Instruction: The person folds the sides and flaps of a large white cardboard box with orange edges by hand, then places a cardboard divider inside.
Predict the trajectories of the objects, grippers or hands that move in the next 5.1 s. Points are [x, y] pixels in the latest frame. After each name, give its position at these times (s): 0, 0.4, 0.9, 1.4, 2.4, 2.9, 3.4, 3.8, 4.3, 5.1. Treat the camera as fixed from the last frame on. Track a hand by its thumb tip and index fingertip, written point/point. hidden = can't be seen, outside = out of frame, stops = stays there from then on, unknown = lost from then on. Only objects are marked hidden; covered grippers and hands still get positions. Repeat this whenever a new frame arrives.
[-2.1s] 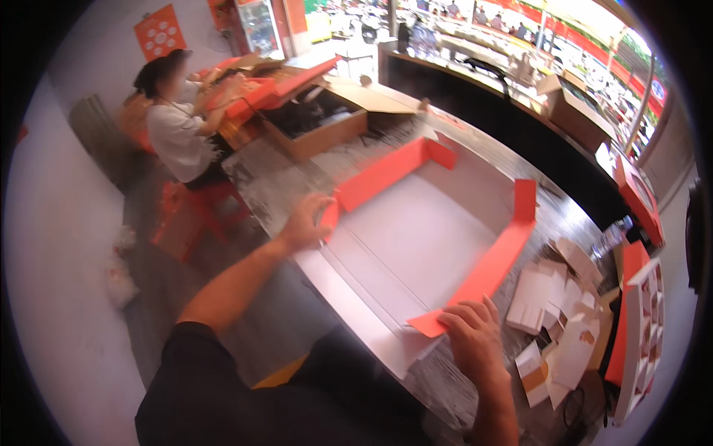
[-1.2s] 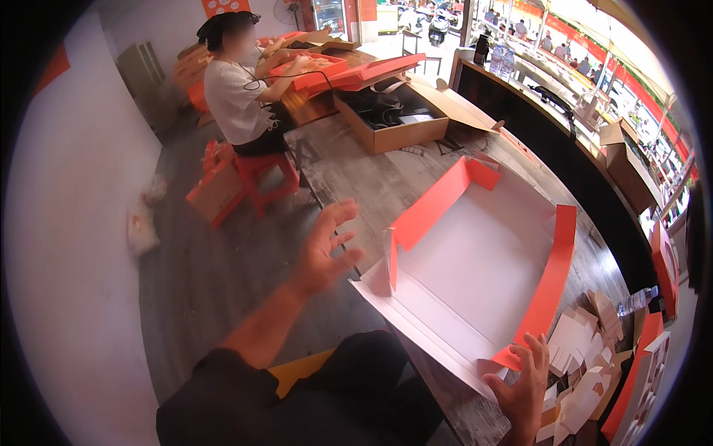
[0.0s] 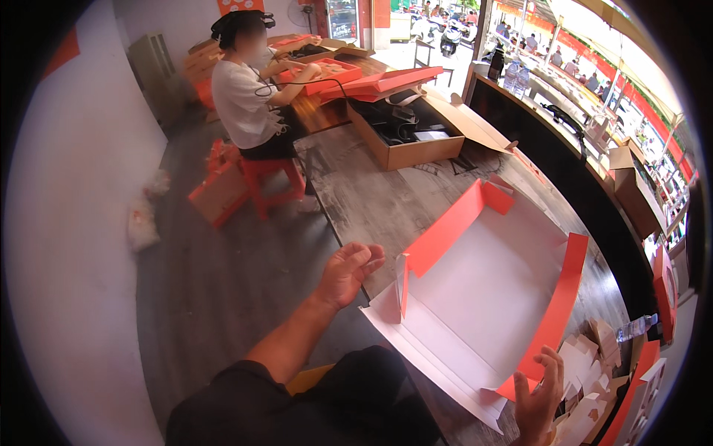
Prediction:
left hand: [363, 252]/[366, 250] [421, 261]/[432, 237] [433, 268]/[445, 253] [425, 255]/[435, 242] [373, 225]/[385, 213] [364, 235]/[376, 219] [358, 261]/[373, 218] [349, 248]/[362, 217] [379, 233]/[375, 215] [427, 188]/[429, 170]
right hand: [521, 377]/[539, 361] [521, 349]/[539, 321] [500, 369]/[507, 356] [502, 365]/[512, 359] [558, 379]/[569, 351] [556, 385]/[570, 357] [543, 394]/[569, 358] [542, 392]/[566, 366] [540, 392]/[560, 373] [535, 397]/[560, 376]

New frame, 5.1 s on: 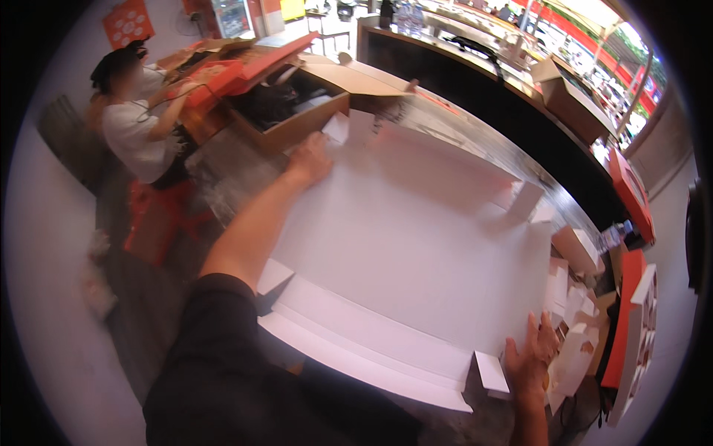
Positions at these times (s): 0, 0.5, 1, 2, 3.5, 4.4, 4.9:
left hand: [329, 159]/[328, 139] [317, 153]/[314, 142] [328, 166]/[321, 146] [343, 167]/[347, 142] [360, 164]/[350, 140] [363, 164]/[354, 142] [376, 157]/[369, 137]
right hand: [515, 345]/[536, 317] [506, 342]/[527, 320] [510, 270]/[525, 249] [497, 242]/[513, 220] [498, 242]/[516, 222] unknown

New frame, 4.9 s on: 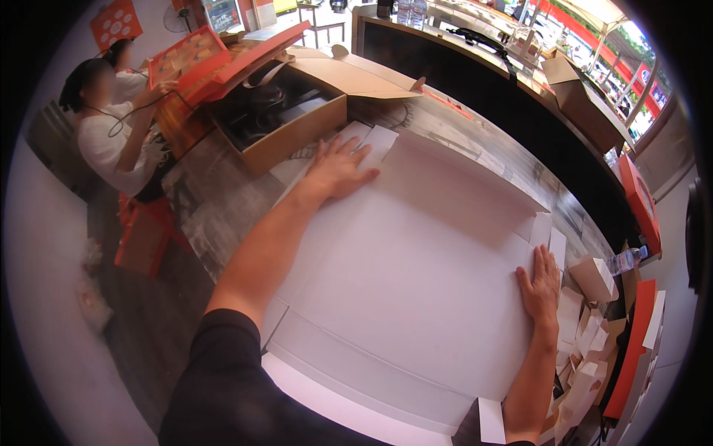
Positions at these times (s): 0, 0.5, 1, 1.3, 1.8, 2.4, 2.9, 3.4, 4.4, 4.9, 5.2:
large white cardboard box with orange edges: [417, 273] [420, 268] [424, 269] [425, 270] [415, 265] [419, 267] [416, 264] [414, 261] [410, 231] [420, 269] [419, 269]
left hand: [375, 172]/[366, 146] [384, 166]/[376, 140] [389, 166]/[381, 141] [388, 168]/[379, 142] [381, 170]/[374, 143] unknown
right hand: [519, 269]/[538, 247] [523, 268]/[542, 248] [529, 271]/[546, 249] [527, 271]/[545, 249] [520, 267]/[539, 246] [522, 268]/[540, 247] [521, 263]/[539, 242] [517, 259]/[536, 238] [520, 255]/[531, 242] [507, 284]/[520, 265] [435, 411]/[464, 365]

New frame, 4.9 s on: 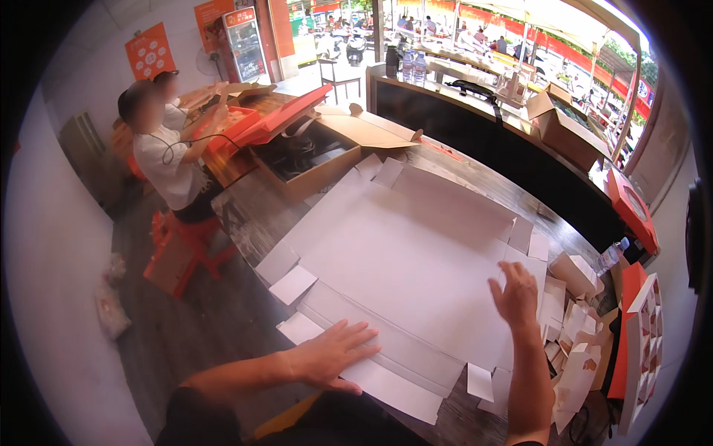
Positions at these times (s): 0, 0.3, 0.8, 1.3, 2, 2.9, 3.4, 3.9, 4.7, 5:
large white cardboard box with orange edges: [413, 265] [413, 266] [414, 267] [414, 267] [415, 270] [417, 278] [412, 279] [414, 279] [415, 288] [419, 288]
left hand: [362, 389]/[379, 345] [368, 385]/[379, 342] [378, 379]/[380, 337] [376, 376]/[378, 337] [376, 379]/[381, 335] [374, 394]/[381, 346] [369, 404]/[377, 350] [368, 407]/[376, 352] [363, 416]/[374, 362] [364, 409]/[371, 361]
right hand: [491, 284]/[501, 266] [433, 393]/[456, 349] unknown

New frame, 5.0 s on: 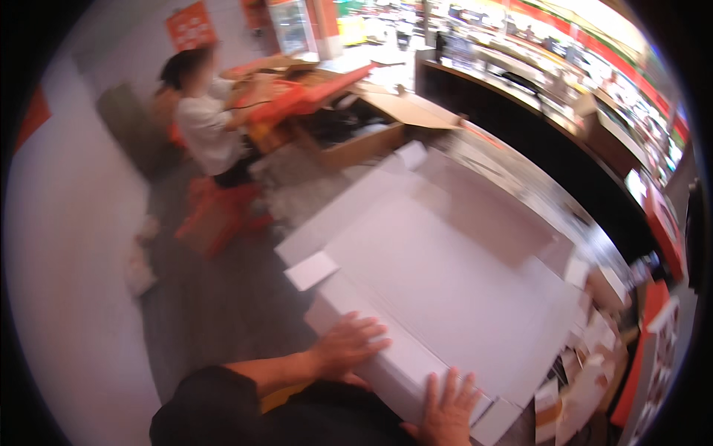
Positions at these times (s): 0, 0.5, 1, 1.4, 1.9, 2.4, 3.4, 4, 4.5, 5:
left hand: [370, 386]/[385, 338] [369, 386]/[377, 342] [368, 391]/[384, 342] [366, 393]/[387, 342] [374, 384]/[385, 341] [372, 384]/[385, 340] [368, 385]/[380, 341] [364, 391]/[383, 339] [346, 355]/[347, 302] [275, 238]/[277, 227]

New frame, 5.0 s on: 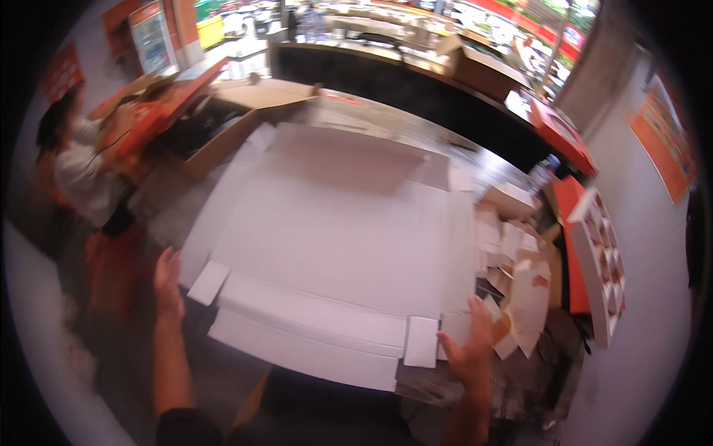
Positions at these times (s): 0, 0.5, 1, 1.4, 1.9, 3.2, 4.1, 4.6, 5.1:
left hand: [174, 258]/[173, 246] [194, 262]/[196, 251] [205, 271]/[200, 251] [214, 277]/[200, 253] [209, 283]/[201, 257] [226, 255]/[236, 239] [239, 260]/[244, 257] [225, 290]/[245, 260] [238, 290]/[241, 262]
right hand: [441, 336]/[474, 300] [469, 319]/[490, 292] [470, 326]/[486, 284] [472, 353]/[484, 291] [437, 337]/[464, 291] [471, 320]/[455, 284] [432, 324]/[433, 301] [452, 326]/[439, 315] [437, 341]/[426, 321]

